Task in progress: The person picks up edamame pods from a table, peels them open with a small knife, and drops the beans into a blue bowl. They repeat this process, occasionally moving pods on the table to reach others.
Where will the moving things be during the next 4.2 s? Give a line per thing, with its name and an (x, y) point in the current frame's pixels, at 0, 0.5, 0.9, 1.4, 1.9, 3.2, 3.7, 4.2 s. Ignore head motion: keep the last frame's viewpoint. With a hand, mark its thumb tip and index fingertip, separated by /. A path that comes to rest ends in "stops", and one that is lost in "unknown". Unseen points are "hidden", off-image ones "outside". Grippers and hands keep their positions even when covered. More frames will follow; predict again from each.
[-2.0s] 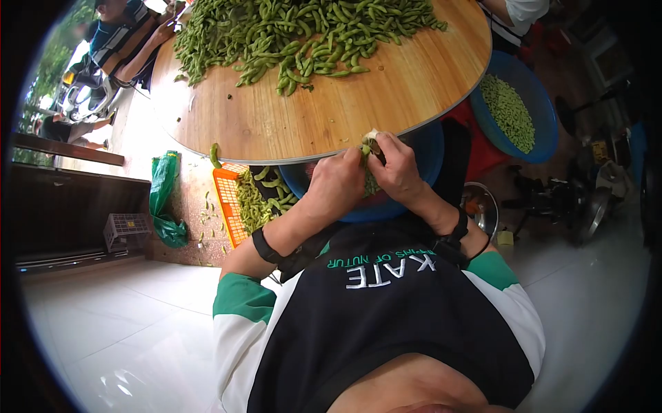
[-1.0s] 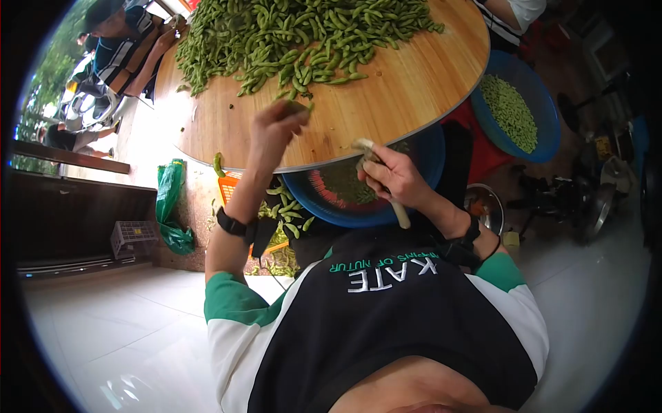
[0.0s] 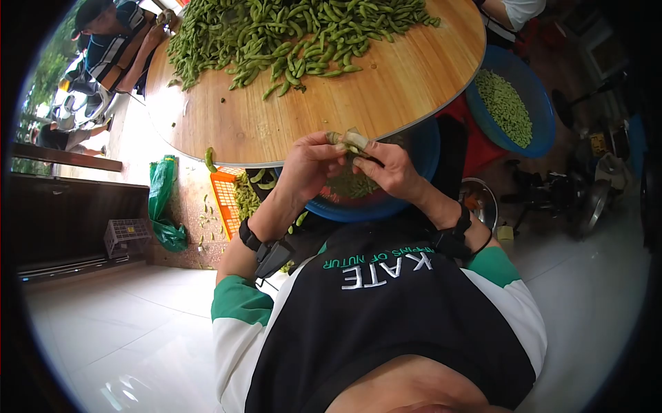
small knife with cream handle: (373, 161) (379, 158) (383, 189) (379, 182) (380, 186) (386, 184) (375, 157) (372, 166)
green edamame pod: (350, 148) (329, 152) hidden hidden hidden hidden hidden hidden
green edamame pod: (271, 91) (271, 91) (267, 91) (339, 127) (348, 137) (357, 136) (358, 154) (353, 161)
left hand: (340, 147)/(342, 142) (326, 154)/(326, 148) (269, 96)/(265, 92) (325, 133)/(330, 137) (337, 141)/(339, 143) (346, 140)/(350, 154) (355, 169)/(351, 169) (354, 174)/(350, 165)
right hand: (357, 158)/(346, 143) (366, 163)/(362, 147) (355, 165)/(347, 158) (360, 147)/(345, 136) (363, 151)/(344, 145) (362, 152)/(350, 143) (367, 152)/(363, 138) (362, 168)/(362, 158)

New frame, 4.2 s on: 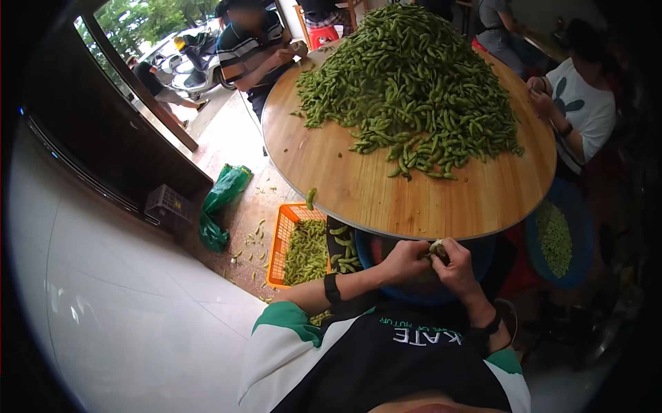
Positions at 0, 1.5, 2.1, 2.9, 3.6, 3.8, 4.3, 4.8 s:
small knife with cream handle: (444, 258) (447, 273) (445, 274) (450, 255) (453, 278) stops
green edamame pod: hidden (430, 215) (434, 232) (440, 240) hidden hidden hidden hidden
green edamame pod: hidden hidden hidden hidden hidden hidden (432, 191) (442, 226)
left hand: (425, 260)/(425, 253) (423, 218)/(424, 215) (427, 237)/(426, 235) (430, 235)/(431, 236) (355, 242)/(351, 242) (397, 175)/(406, 171) (423, 200)/(421, 194) (433, 231)/(434, 227)
right hand: (435, 257)/(439, 250) (445, 243)/(436, 233) (440, 248)/(431, 234) (438, 253)/(441, 235) (446, 249)/(441, 242) (446, 248)/(438, 241) (451, 240)/(443, 229) (450, 244)/(439, 231)

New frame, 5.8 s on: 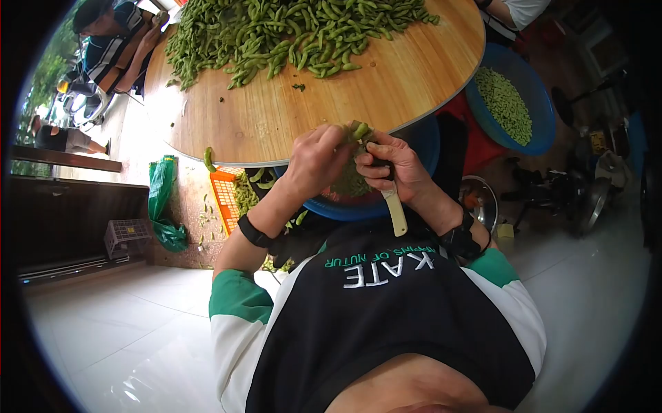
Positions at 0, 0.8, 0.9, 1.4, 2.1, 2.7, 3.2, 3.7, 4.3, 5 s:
small knife with cream handle: (389, 186) (380, 154) (379, 161) (378, 163) (373, 168) (385, 165) (393, 189) (386, 183) (384, 186) (394, 190)
green edamame pod: (359, 131) (359, 145) (364, 152) (367, 164) hidden hidden hidden hidden hidden hidden
bunch of green edamame pods: (329, 62) (329, 62) (329, 62) (329, 62) (329, 62) (328, 76) (325, 86) stops
left hand: (350, 144)/(349, 133) (355, 155)/(350, 159) (356, 160)/(350, 163) (351, 173)/(356, 168) (236, 104)/(238, 100) (311, 75)/(309, 66) (261, 59)/(257, 56) (336, 129)/(341, 129) (337, 131)/(344, 123) (351, 142)/(353, 135)
right hand: (375, 145)/(358, 134) (367, 151)/(368, 134) (369, 157)/(369, 140) (378, 163)/(377, 154) (362, 173)/(366, 162) (370, 168)/(370, 160) (371, 161)/(360, 153) (370, 143)/(350, 130) (367, 146)/(350, 135) (380, 145)/(362, 134)

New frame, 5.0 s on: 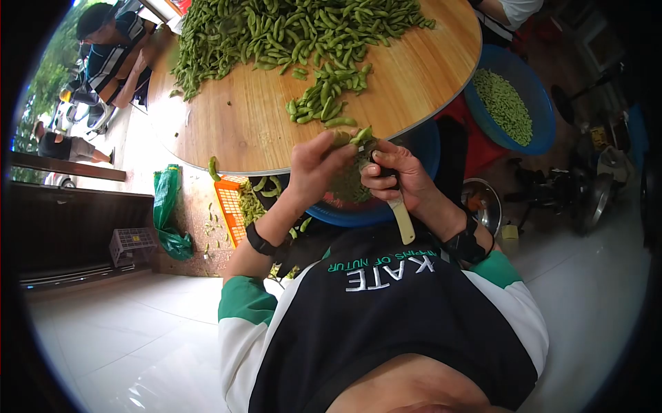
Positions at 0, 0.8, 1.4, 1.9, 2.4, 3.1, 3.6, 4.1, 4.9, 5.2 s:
small knife with cream handle: (394, 195) (384, 169) (380, 168) (385, 170) (394, 190) (389, 193) (396, 196) (391, 188) (384, 168) (373, 169)
green edamame pod: (361, 136) (368, 160) (370, 164) (277, 185) hidden hidden hidden hidden hidden hidden
green edamame pod: (340, 122) (340, 122) (340, 122) (340, 122) (340, 117) (359, 142) (362, 147) (363, 142) (364, 163) (364, 166)
left hand: (351, 150)/(353, 143) (366, 169)/(359, 173) (362, 184)/(363, 173) (285, 202)/(285, 194) (332, 128)/(334, 115) (347, 150)/(350, 147) (360, 160)/(355, 147) (349, 146)/(355, 152) (366, 174)/(357, 179) (360, 171)/(354, 174)
right hand: (380, 152)/(361, 141) (375, 170)/(374, 151) (378, 170)/(378, 157) (372, 171)/(374, 166) (379, 156)/(365, 147) (371, 158)/(354, 143) (380, 153)/(361, 146) (374, 156)/(361, 146) (376, 165)/(370, 150) (370, 171)/(367, 157)

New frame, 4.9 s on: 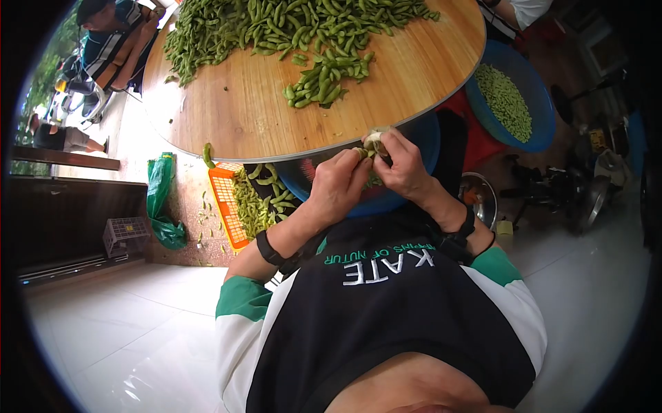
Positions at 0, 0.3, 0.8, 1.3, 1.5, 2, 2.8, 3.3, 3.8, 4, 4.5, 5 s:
small knife with cream handle: (385, 157) (374, 158) (386, 160) (383, 160) (388, 191) (383, 182) (384, 189) (388, 193) (386, 163) (381, 151) (376, 166) (385, 158)
green edamame pod: hidden hidden hidden hidden (292, 88) (340, 127) (354, 135) (356, 136) (359, 134) (363, 141) (364, 158) (325, 163)
left hand: (367, 163)/(356, 167) (359, 160)/(354, 163) (370, 171)/(367, 155) (265, 148)/(272, 137) (278, 97)/(291, 86) (333, 135)/(334, 135) (341, 144)/(344, 138) (346, 149)/(347, 139) (349, 146)/(350, 145) (353, 157)/(350, 155) (361, 167)/(363, 163) (321, 175)/(321, 164)
right hand: (376, 154)/(372, 139) (371, 160)/(368, 146) (383, 155)/(380, 141) (371, 162)/(368, 160) (365, 169)/(363, 166) (369, 142)/(351, 130) (370, 150)/(349, 139) (374, 146)/(355, 139) (362, 146)/(358, 133) (366, 145)/(371, 127) (371, 161)/(371, 149) (371, 156)/(370, 150)

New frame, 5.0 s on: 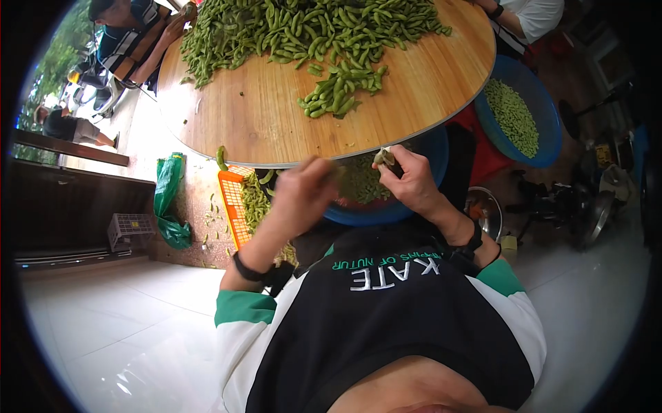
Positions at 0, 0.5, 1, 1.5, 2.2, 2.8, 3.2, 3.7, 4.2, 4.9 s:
small knife with cream handle: (395, 169) (397, 170) (388, 194) (390, 197) (400, 204) (400, 199) (388, 167) (392, 172) (398, 192) (388, 197)
green edamame pod: hidden hidden (306, 137) (357, 146) (365, 153) (366, 154) (368, 156) hidden hidden hidden
green edamame pod: hidden hidden hidden hidden hidden hidden hidden hidden (297, 106) (352, 147)
left hand: (333, 183)/(334, 172) (301, 108)/(297, 105) (307, 126)/(305, 123) (350, 148)/(352, 148) (353, 160)/(352, 149) (356, 153)/(357, 157) (361, 165)/(362, 165) (309, 209)/(308, 202) (295, 110)/(295, 105) (342, 153)/(344, 153)
right hand: (381, 167)/(381, 161) (381, 170)/(383, 166) (370, 163)/(358, 148) (373, 165)/(354, 147) (383, 164)/(368, 155) (382, 164)/(364, 150) (373, 167)/(378, 145) (382, 173)/(384, 159) (373, 173)/(366, 159) (366, 164)/(348, 145)

